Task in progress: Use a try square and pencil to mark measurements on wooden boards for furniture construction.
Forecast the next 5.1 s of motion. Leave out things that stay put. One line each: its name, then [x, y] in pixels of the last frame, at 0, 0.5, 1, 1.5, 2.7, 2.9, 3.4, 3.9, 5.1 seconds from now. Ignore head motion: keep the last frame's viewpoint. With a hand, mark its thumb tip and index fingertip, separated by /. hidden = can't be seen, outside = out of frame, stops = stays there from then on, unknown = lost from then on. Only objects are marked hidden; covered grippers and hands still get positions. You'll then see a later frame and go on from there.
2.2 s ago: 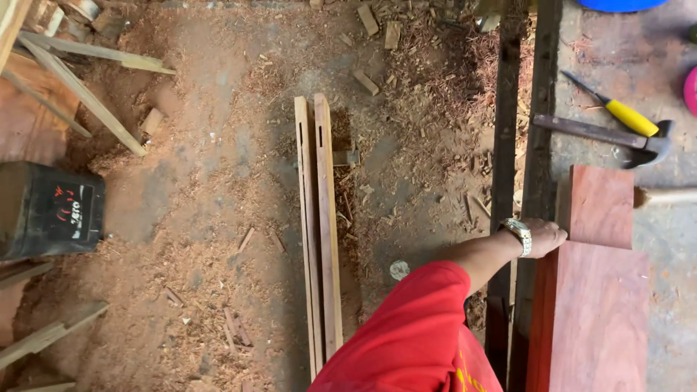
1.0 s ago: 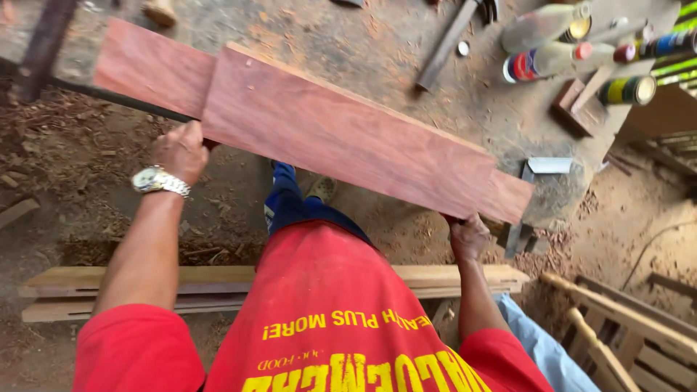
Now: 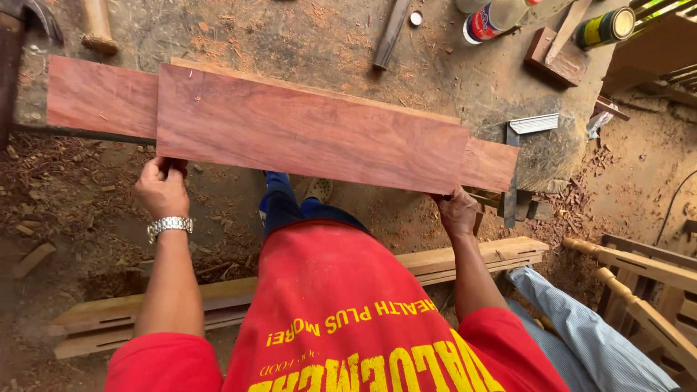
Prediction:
reddish wooden board with tenons: [305, 128] [305, 135] [334, 127] stops
metal try square: [513, 136] [513, 136] [513, 136] [513, 136] [513, 136] [513, 136] [511, 150] [524, 164] [405, 186]
left hand: [177, 163]/[173, 155] [181, 167]/[173, 150] [206, 176]/[198, 149] [244, 249]/[250, 244] [222, 170]/[211, 133] [218, 165]/[204, 137] [270, 269]/[268, 261] [348, 256]/[345, 236] [391, 184]/[390, 181]
right hand: [428, 191]/[448, 190] [433, 186]/[449, 190] [382, 234]/[383, 240] [375, 225]/[378, 233] [413, 243]/[417, 252] [463, 244]/[469, 244] [486, 203]/[507, 198] [509, 219]/[511, 217] [410, 259]/[399, 262]

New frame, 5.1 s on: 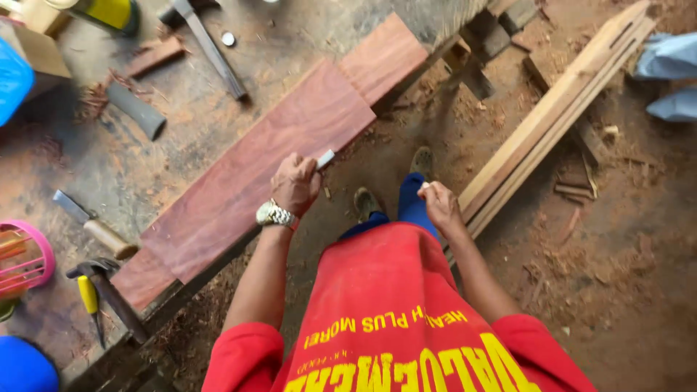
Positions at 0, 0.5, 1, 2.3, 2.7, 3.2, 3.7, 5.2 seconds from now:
orange pencil: hidden [412, 209] [392, 190] [356, 160] stops
right hand: [428, 183]/[425, 193] [413, 189]/[406, 194] [407, 193]/[402, 189] [367, 168]/[370, 168] [367, 166]/[369, 167] [366, 165]/[368, 168] stops

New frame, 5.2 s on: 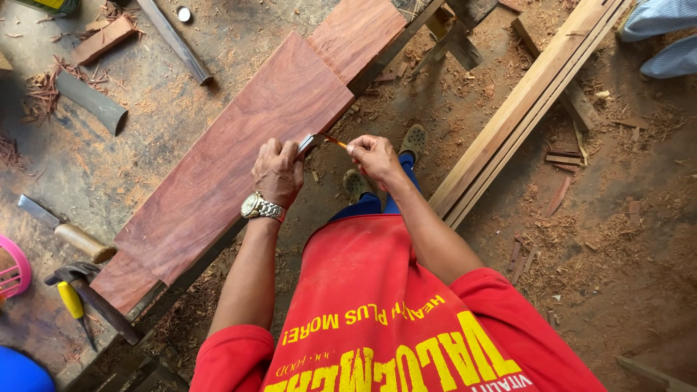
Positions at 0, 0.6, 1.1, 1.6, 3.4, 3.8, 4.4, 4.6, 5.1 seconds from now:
reddish wooden board with tenons: [235, 157] [235, 157] [235, 157] [235, 157] [209, 206] [223, 204] [126, 178] [124, 155] [118, 154]
metal try square: [307, 143] [328, 167] [336, 164] [393, 21] outside outside [301, 59] [317, 9] [328, 1]
orange pencil: [338, 143] [405, 131] [380, 151] [394, 63] [352, 19] [359, 18] hidden hidden hidden
left hand: [297, 155]/[294, 154] [318, 174]/[316, 177] [320, 181]/[322, 171] [167, 263]/[164, 258] unknown
right hand: [349, 147]/[349, 153] [408, 149]/[401, 136] [379, 185]/[389, 163] [388, 70]/[405, 64] [343, 19]/[360, 25] [347, 17]/[368, 20] [284, 12]/[290, 31] [295, 3]/[308, 12] [309, 31]/[324, 40]

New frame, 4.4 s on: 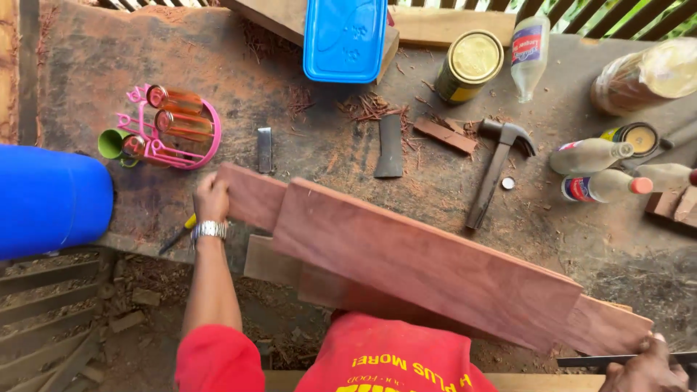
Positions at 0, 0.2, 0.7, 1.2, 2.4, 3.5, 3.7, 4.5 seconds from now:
reddish wooden board with tenons: [419, 261] [420, 233] [398, 211] [394, 199] [411, 180] stops
light brown wooden board with tenons: [370, 302] [370, 302] [370, 302] [370, 302] [441, 335] [444, 334] [425, 276] [424, 196]
metal try square: [621, 360] [662, 348] [689, 367] [678, 352] outside outside [696, 368] [668, 346]
orange pencil: hidden hidden hidden hidden hidden outside [647, 367] [622, 331]
left hand: [223, 183]/[223, 176] [237, 138]/[237, 125] [274, 126]/[272, 115] [276, 142]/[271, 120] [332, 304]/[330, 298] [323, 295]/[316, 279] [311, 238]/[309, 225] [330, 162]/[333, 170]
right hand: [657, 338]/[637, 341] [647, 322]/[645, 332] [635, 344]/[639, 361] [623, 333]/[625, 345] outside outside [632, 365]/[647, 376] [608, 326]/[624, 337]

